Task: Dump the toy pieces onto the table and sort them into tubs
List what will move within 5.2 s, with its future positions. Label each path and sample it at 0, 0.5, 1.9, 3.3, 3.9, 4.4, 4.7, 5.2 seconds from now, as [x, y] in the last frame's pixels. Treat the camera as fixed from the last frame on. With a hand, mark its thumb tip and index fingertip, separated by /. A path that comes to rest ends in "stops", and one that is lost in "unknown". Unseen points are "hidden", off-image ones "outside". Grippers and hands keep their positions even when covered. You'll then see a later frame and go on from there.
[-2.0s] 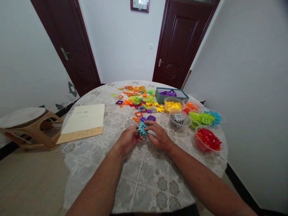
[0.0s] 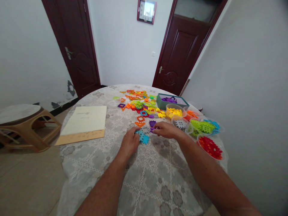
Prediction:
light blue lattice gear piece: [140, 135] [139, 133] [137, 131] [137, 129] stops
gray toy piece: [146, 130] [146, 130] [146, 130] [146, 130] [146, 130] [148, 135] [164, 120] [180, 123]
small red toy piece: hidden hidden [152, 124] [206, 141] hidden hidden hidden hidden
left hand: [139, 136]/[142, 129] [138, 134]/[139, 128] [134, 131]/[135, 124] [134, 130]/[133, 124] [130, 129]/[129, 123] stops
right hand: [153, 130]/[154, 132] [160, 111]/[158, 109] [156, 122]/[152, 118] [211, 139]/[208, 135] [150, 132]/[147, 125] [150, 136]/[148, 131] [163, 123]/[161, 120] [186, 122]/[186, 121]

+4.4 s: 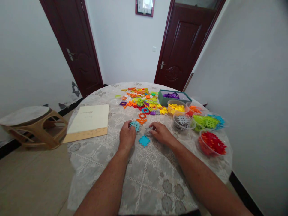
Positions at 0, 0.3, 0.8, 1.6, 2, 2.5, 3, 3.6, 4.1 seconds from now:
light blue lattice gear piece: [135, 126] [133, 126] [135, 126] [141, 125] [145, 128] [159, 125] [232, 119] [219, 118] [219, 118]
gray toy piece: [149, 132] [164, 116] [181, 119] hidden hidden hidden hidden hidden hidden
left hand: [132, 126]/[131, 121] [133, 127]/[132, 121] [134, 126]/[132, 121] [140, 125]/[138, 119] [146, 127]/[143, 119] [143, 126]/[141, 122] [144, 129]/[142, 125] [143, 128]/[142, 127] [150, 150]/[150, 133]
right hand: [151, 132]/[149, 128] [163, 120]/[162, 116] [188, 118]/[188, 116] [164, 118]/[163, 117] [148, 130]/[147, 126] [166, 128]/[164, 124] [239, 122]/[238, 118] [223, 116]/[222, 116] [216, 126]/[211, 123]

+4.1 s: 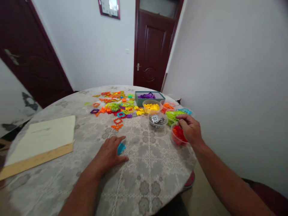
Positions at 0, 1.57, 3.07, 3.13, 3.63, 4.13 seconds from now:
solid blue square piece: [121, 149] [126, 137] hidden hidden hidden hidden
left hand: [127, 157]/[127, 138] [126, 140]/[124, 128] [123, 139]/[123, 137] [122, 140]/[123, 137] [118, 138]/[118, 130] [122, 132]/[116, 120]
right hand: [181, 120]/[177, 118] [131, 137]/[129, 132] unknown

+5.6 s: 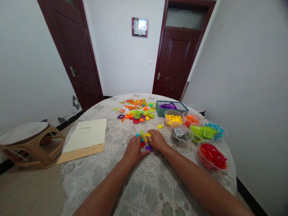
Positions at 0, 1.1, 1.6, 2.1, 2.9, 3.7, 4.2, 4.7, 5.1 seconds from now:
bunch of yellow pieces: [148, 136] [161, 133] [153, 139] [152, 142] [150, 141] [149, 143] [173, 115] hidden hidden
red square frame piece: [142, 144] hidden hidden hidden hidden [144, 150] [141, 149] [141, 149] hidden
blue square frame piece: [138, 136] [145, 139] [145, 139] [144, 144] [145, 138] [145, 140] stops
lime green toy piece: [143, 136] [146, 145] stops
left hand: [148, 151]/[143, 136] [151, 150]/[150, 141] [153, 150]/[151, 146] [147, 147]/[148, 141] [147, 148]/[148, 144] [149, 149]/[150, 140] [137, 140]/[137, 137] [138, 142]/[139, 140] [142, 143]/[143, 141]
right hand: [148, 137]/[147, 133] [161, 133]/[161, 128] [151, 141]/[153, 134] [150, 143]/[147, 138] [149, 140]/[146, 135] [147, 147]/[145, 140] [175, 118]/[173, 112] [170, 125]/[165, 121] [156, 156]/[155, 149]

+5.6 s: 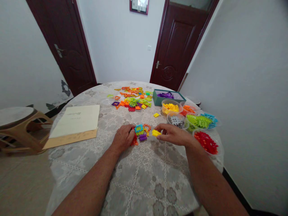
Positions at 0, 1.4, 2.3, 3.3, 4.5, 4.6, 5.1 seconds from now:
red square frame piece: hidden [163, 126] [157, 144] [154, 152] hidden hidden hidden
left hand: [133, 130]/[137, 128] [132, 142]/[133, 132] [135, 141]/[134, 129] [158, 157]/[162, 138] [138, 142]/[137, 133] [138, 142]/[137, 131] [139, 143]/[137, 130]
right hand: [158, 138]/[154, 133] [165, 127]/[164, 125] [160, 146]/[158, 144] [156, 146]/[155, 142] [222, 143]/[216, 139] [211, 144]/[206, 140] [145, 141]/[143, 136]

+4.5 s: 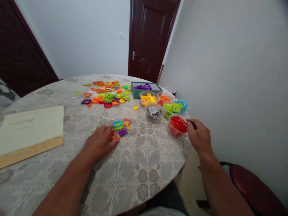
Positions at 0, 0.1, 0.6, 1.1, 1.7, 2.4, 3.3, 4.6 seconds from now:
purple double-tube piece: [122, 132] [122, 132] [124, 133] [133, 123] [134, 123] [134, 123] [140, 98] hidden
orange triangle piece: [115, 137] [116, 137] [115, 137] [115, 137] [112, 130] [109, 129] [106, 126] [108, 128]
orange square frame piece: [126, 122] [126, 122] [126, 122] [126, 122] [126, 122] [126, 122] [126, 122] [129, 116]
left hand: [118, 139]/[116, 130] [118, 139]/[116, 128] [119, 140]/[116, 127] [117, 139]/[116, 132] [115, 136]/[115, 120] [108, 125]/[110, 123] [108, 126]/[104, 119] [108, 128]/[110, 122]
right hand: [189, 123]/[186, 121] [181, 126]/[178, 123] [125, 136]/[122, 132] [131, 127]/[130, 127] [134, 124]/[132, 123] [133, 124]/[131, 124] [142, 100]/[141, 100] [129, 116]/[129, 114]

